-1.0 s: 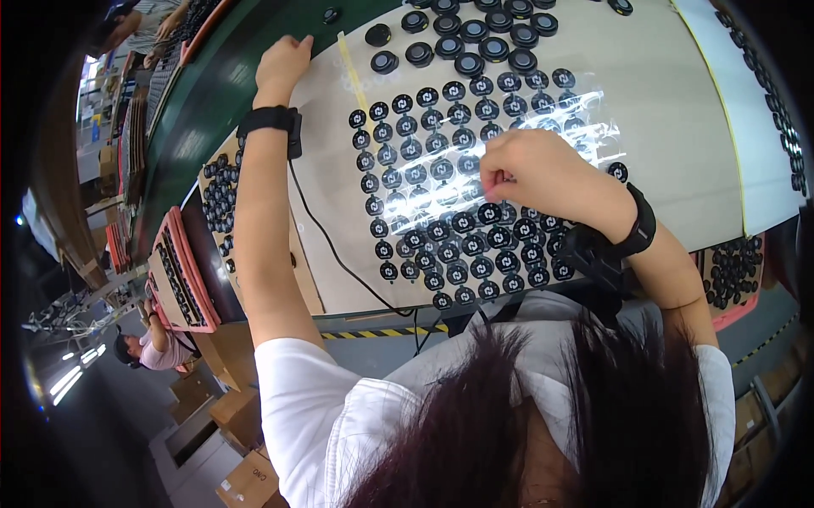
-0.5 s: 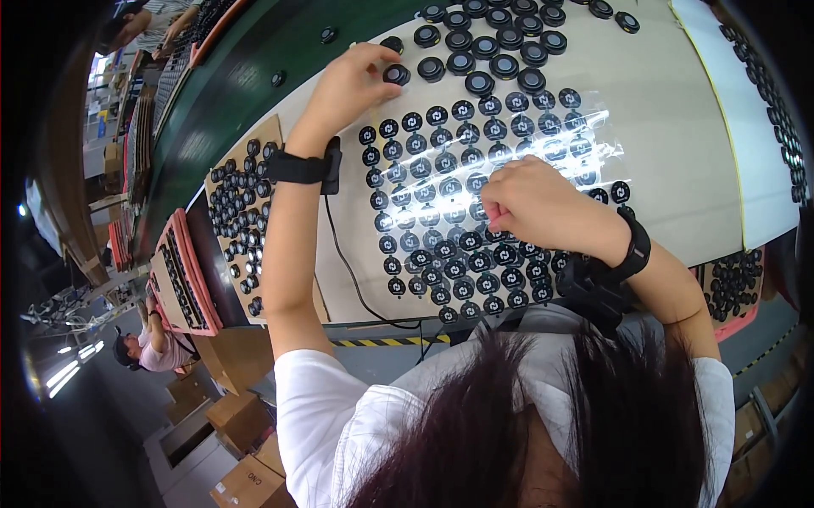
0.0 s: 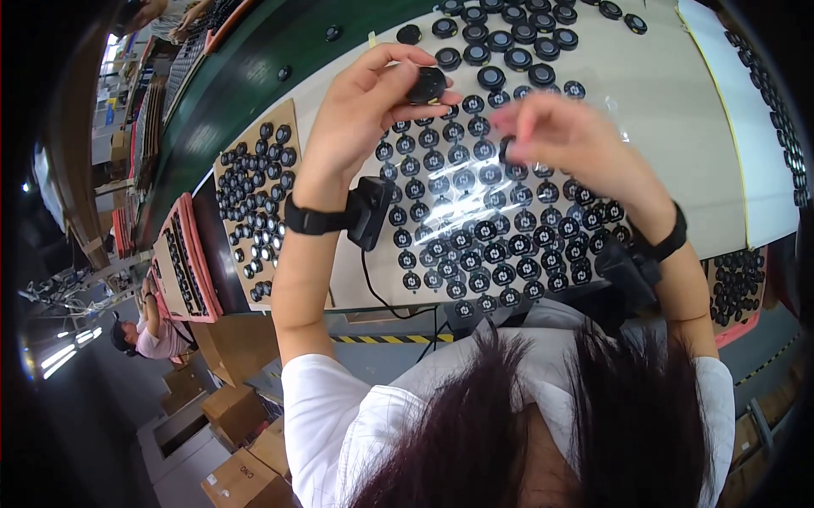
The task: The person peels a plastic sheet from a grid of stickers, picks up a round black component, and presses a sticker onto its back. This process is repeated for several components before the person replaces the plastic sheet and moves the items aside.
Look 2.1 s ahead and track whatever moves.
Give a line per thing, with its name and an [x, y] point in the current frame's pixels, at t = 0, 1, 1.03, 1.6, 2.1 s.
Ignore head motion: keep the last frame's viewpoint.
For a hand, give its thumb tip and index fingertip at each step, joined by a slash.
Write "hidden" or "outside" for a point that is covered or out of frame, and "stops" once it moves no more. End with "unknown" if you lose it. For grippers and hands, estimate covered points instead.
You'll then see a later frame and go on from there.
round black plastic component: [426, 85] [479, 129] [477, 127] [456, 115] [449, 122]
round black sticker with white logo: [509, 151] [492, 145] [490, 143] [478, 133] [467, 126]
left hand: [424, 80]/[431, 60] [496, 171]/[470, 96] [495, 169]/[470, 96] [491, 160]/[458, 89] [479, 144]/[455, 90]
right hand: [513, 158]/[526, 149] [524, 181]/[533, 166] [522, 181]/[533, 166] [491, 163]/[530, 158] [478, 120]/[503, 72]

